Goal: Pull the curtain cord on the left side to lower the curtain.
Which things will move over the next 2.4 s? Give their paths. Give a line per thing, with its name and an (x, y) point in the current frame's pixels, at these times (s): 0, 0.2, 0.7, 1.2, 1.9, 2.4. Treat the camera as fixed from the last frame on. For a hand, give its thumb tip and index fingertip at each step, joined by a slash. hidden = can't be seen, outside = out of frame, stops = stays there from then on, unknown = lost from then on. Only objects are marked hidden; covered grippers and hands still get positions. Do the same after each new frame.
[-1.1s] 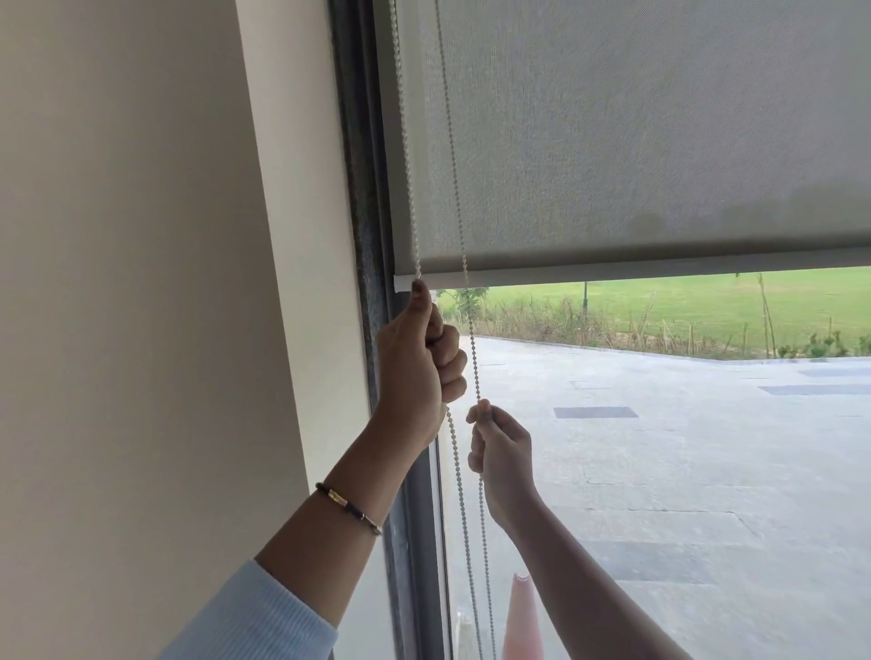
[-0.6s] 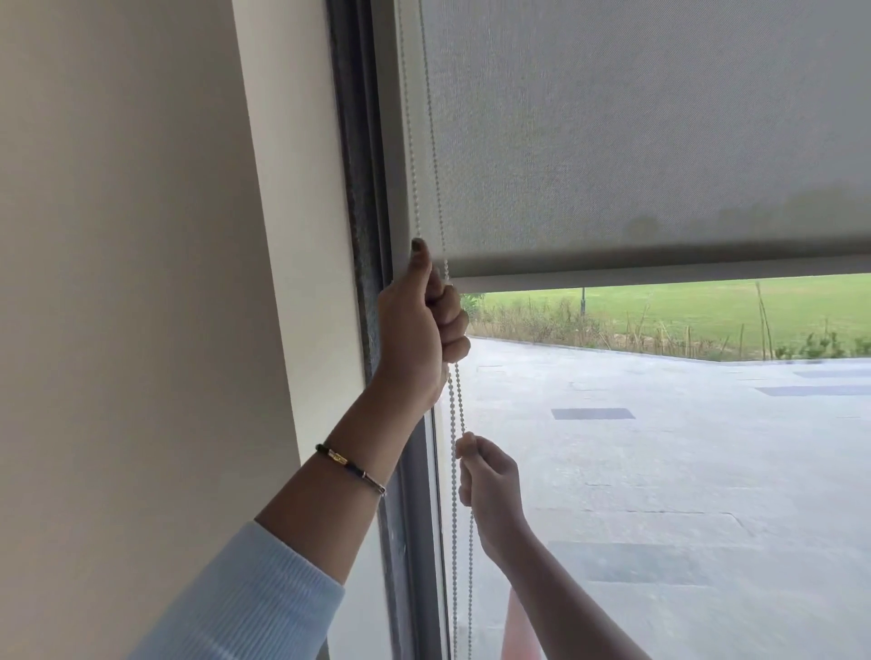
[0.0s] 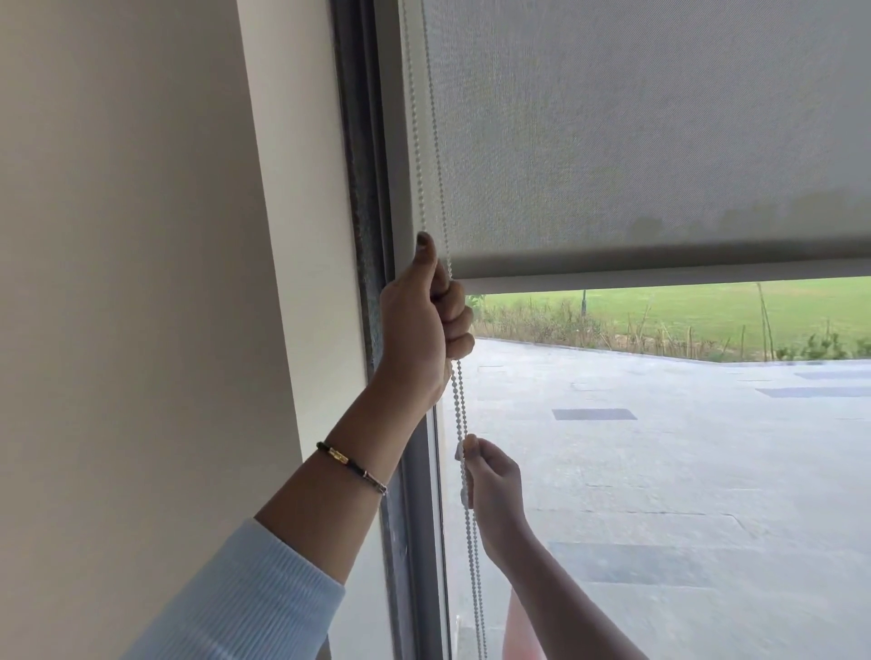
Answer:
white beaded blind cord: (457, 378) (459, 377) (455, 381) (462, 379) (460, 372) (402, 357)
left hand: (430, 238)/(431, 299) (428, 239)/(426, 301) (417, 265)/(414, 325) (426, 281)/(426, 339) (424, 283)/(423, 342) (471, 306)/(426, 269)
right hand: (470, 439)/(457, 465) (470, 437)/(461, 464) (477, 417)/(461, 437) (484, 402)/(469, 424) (480, 397)/(465, 419) (517, 368)/(510, 353)

